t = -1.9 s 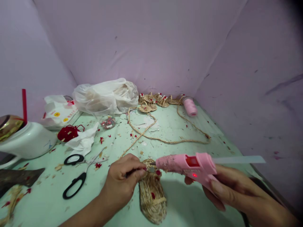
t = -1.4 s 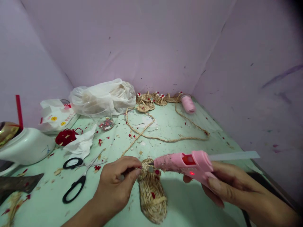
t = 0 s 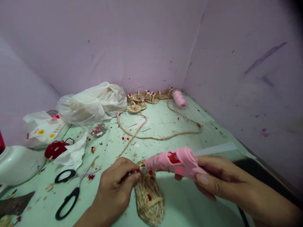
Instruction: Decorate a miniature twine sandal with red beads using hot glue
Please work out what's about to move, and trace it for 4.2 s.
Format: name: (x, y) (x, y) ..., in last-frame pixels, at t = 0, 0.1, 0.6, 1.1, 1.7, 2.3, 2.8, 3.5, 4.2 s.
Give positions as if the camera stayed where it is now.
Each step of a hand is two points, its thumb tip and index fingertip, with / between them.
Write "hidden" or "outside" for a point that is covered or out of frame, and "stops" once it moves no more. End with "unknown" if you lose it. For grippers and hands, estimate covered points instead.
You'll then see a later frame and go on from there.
pink hot glue gun: (178, 164) (177, 164) (178, 163) (182, 131) (176, 133) stops
left hand: (137, 173)/(140, 174) (136, 171)/(136, 177) (131, 171)/(134, 173) (127, 168)/(130, 166) (132, 170)/(137, 166) (139, 170)/(140, 171) (142, 169)/(141, 170) (121, 158)/(129, 161) (115, 152)/(118, 153)
right hand: (190, 175)/(178, 177) (191, 174)/(181, 181) (191, 173)/(176, 171) (185, 138)/(181, 143) (176, 148)/(177, 141) (145, 172)/(156, 171) (145, 171)/(158, 168) (171, 147)/(169, 156) (146, 143)/(149, 149)

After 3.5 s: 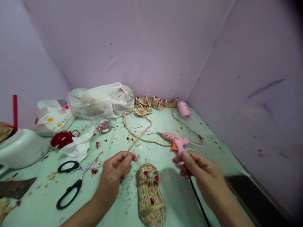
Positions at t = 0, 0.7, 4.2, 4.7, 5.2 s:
pink hot glue gun: (177, 141) (177, 141) hidden hidden (190, 159)
left hand: (130, 156)/(135, 160) (122, 150)/(124, 151) (128, 153)/(126, 154) (132, 154)/(128, 155) (152, 152)/(146, 153)
right hand: (179, 152)/(175, 161) (154, 146)/(155, 151) unknown

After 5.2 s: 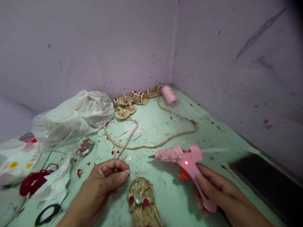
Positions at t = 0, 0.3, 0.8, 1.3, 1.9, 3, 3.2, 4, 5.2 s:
pink hot glue gun: (185, 160) (168, 131) stops
miniature twine sandal: (144, 208) (144, 208) (144, 208) (144, 208) (149, 218) (148, 221) stops
small white pearl bead: (128, 172) (126, 167) (130, 181) (141, 201) (150, 178) (147, 183) (146, 186) (144, 190) hidden
left hand: (131, 173)/(128, 173) (128, 168)/(128, 173) (128, 182)/(130, 188) (136, 216)/(141, 205) (133, 210)/(131, 209) (134, 206)/(136, 210) (133, 206)/(136, 211) (133, 206)/(136, 210) (133, 205)/(134, 208)
right hand: (190, 168)/(185, 180) (170, 136)/(164, 139) (139, 180)/(132, 179) (138, 213)/(132, 223) (151, 183)/(149, 184) (147, 189)/(144, 191) (145, 191)/(141, 194) (145, 192)/(140, 198) (163, 178)/(164, 192)

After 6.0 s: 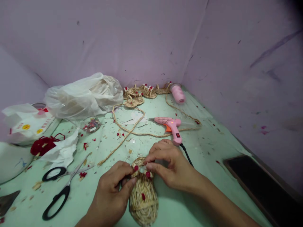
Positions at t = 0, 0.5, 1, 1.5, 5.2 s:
pink hot glue gun: (172, 124) (172, 124) (172, 124) (172, 124) (194, 145)
left hand: (134, 176)/(136, 178) (134, 177)/(136, 179) (134, 177)/(136, 179) (133, 179)/(135, 179) (110, 165)/(115, 168)
right hand: (147, 166)/(144, 168) (147, 166)/(142, 169) (149, 163)/(143, 166) (160, 148)/(155, 145) (193, 168)/(188, 172)

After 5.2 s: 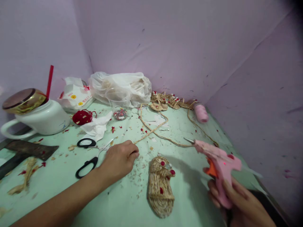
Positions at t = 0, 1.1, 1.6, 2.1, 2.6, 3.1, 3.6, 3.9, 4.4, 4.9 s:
pink hot glue gun: (220, 161) (188, 137) stops
small white pearl bead: hidden hidden (159, 170) (164, 167) (163, 168) (164, 167) (163, 168) (163, 168) (161, 170) (158, 172)
left hand: (136, 152)/(137, 156) (165, 173)/(157, 190) (160, 171)/(159, 176) (160, 170)/(167, 171) (162, 169)/(163, 172) (162, 168)/(163, 174) (154, 169)/(154, 164) (161, 171)/(158, 173) (162, 175)/(159, 175) (161, 174)/(154, 177)
right hand: (221, 179)/(212, 182) (172, 180)/(164, 179) (187, 162)/(180, 153) (179, 156)/(168, 148) (176, 156)/(167, 146) (176, 155)/(168, 147) (186, 152)/(176, 146) (188, 163)/(187, 169) (173, 175)/(171, 169) (172, 173)/(168, 167)

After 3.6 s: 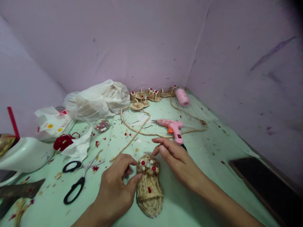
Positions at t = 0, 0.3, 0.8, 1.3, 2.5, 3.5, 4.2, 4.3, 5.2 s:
miniature twine sandal: (150, 186) (150, 186) (149, 189) (147, 189) (144, 189) (148, 185) (148, 188) (148, 188) (151, 180)
red bead: (143, 163) (143, 163) (141, 166) (138, 168) (139, 163) (137, 160) hidden hidden (139, 159)
small white pearl bead: (143, 168) (143, 168) (139, 172) (134, 177) (132, 179) stops
left hand: (136, 172)/(135, 167) (141, 173)/(141, 175) (140, 177)/(139, 177) (139, 177)/(133, 182) (130, 183)/(134, 181) (133, 160)/(137, 162) (140, 161)/(134, 171) (139, 160)/(135, 171) (136, 159)/(137, 165)
right hand: (159, 146)/(152, 143) (164, 156)/(166, 162) (152, 173)/(152, 167) (151, 171)/(150, 165) (156, 180)/(161, 184) (146, 162)/(147, 160) (141, 163)/(151, 152) (141, 163)/(151, 152) (148, 158)/(151, 160)

